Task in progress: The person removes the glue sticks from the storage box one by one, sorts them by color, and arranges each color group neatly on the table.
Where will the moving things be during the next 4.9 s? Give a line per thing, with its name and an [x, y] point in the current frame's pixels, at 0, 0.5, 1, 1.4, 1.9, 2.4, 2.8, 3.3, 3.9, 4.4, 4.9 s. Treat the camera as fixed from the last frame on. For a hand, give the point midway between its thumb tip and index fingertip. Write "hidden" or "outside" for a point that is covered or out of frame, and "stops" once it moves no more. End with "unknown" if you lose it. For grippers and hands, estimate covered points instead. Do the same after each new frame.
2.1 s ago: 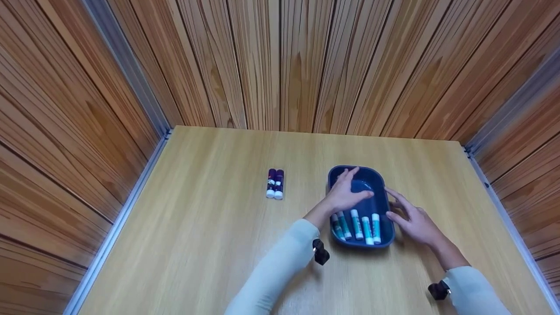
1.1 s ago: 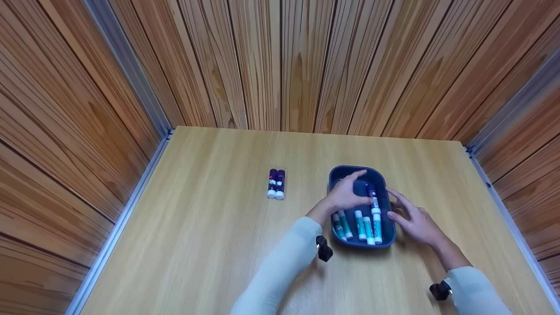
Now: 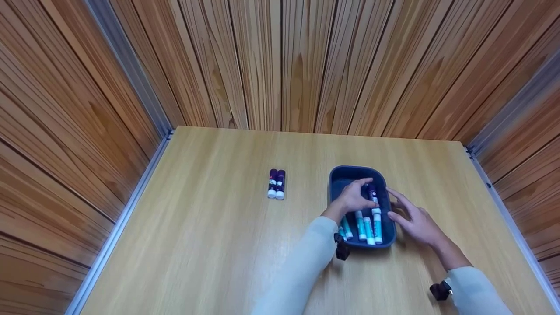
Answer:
purple glue stick: [374, 196] [375, 201] [371, 202] [371, 201] [370, 200] [368, 199] [368, 199] [370, 197] [364, 189] [355, 183] [343, 177]
left hand: [380, 191] [384, 202] [381, 205] [378, 200] [377, 198] [375, 198] [375, 197] [375, 195] [370, 185] [361, 180] [348, 175]

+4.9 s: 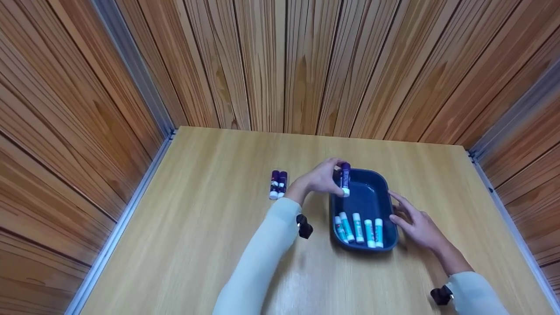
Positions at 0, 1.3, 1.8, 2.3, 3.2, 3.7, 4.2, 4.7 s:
purple glue stick: [346, 179] [297, 171] [280, 171] [273, 177] [267, 184] stops
left hand: [350, 177] [301, 170] [284, 169] [277, 176] [272, 183] [273, 182] [272, 183] [280, 178]

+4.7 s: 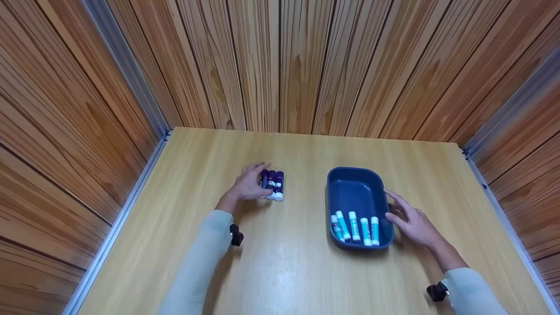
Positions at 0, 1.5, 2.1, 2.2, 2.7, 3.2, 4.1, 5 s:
left hand: [276, 178] [323, 188] [348, 201] [353, 204] [370, 217] [376, 226] [376, 230] [375, 231]

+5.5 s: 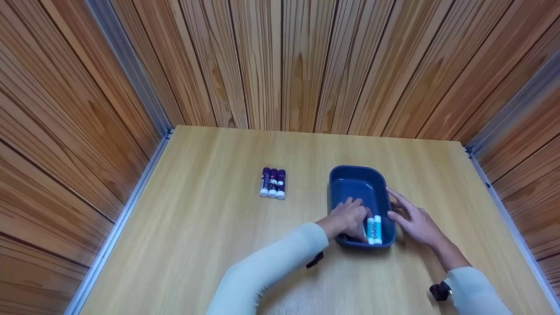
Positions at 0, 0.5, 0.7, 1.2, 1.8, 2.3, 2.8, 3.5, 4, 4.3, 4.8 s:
teal and white glue stick: hidden hidden hidden [370, 227] [371, 225] [369, 212] [356, 206] [332, 195] [311, 189] [302, 190] [295, 209]
left hand: [375, 231] [380, 230] [379, 229] [378, 227] [380, 224] [378, 211] [364, 205] [338, 194] [317, 189] [309, 190] [301, 207]

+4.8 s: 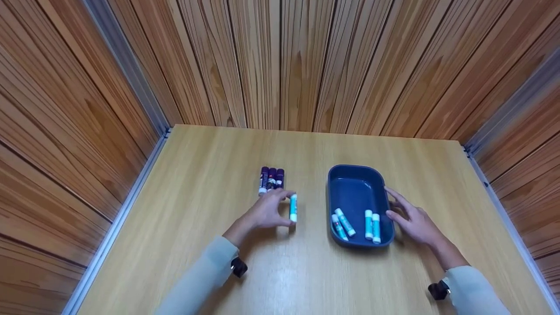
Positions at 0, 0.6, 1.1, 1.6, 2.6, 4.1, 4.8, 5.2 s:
teal and white glue stick: [293, 208] [285, 215] stops
left hand: [300, 207] [292, 214] [290, 215] [291, 213] [328, 210] [381, 212] [378, 220] [374, 225]

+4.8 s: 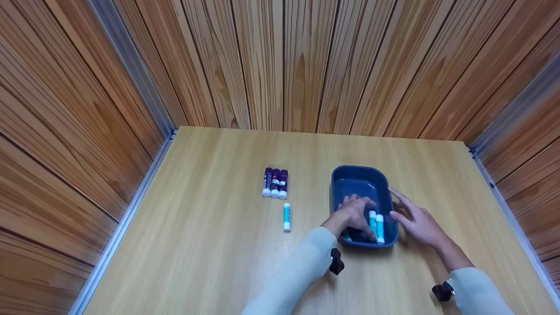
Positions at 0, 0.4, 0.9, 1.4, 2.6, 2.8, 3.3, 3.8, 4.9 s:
teal and white glue stick: [373, 224] [373, 224] [374, 221] [375, 219] [375, 206] [374, 203] [363, 198] [345, 197] [295, 198]
left hand: [381, 221] [378, 226] [380, 223] [381, 221] [382, 205] [380, 204] [369, 198] [351, 197] [301, 198]

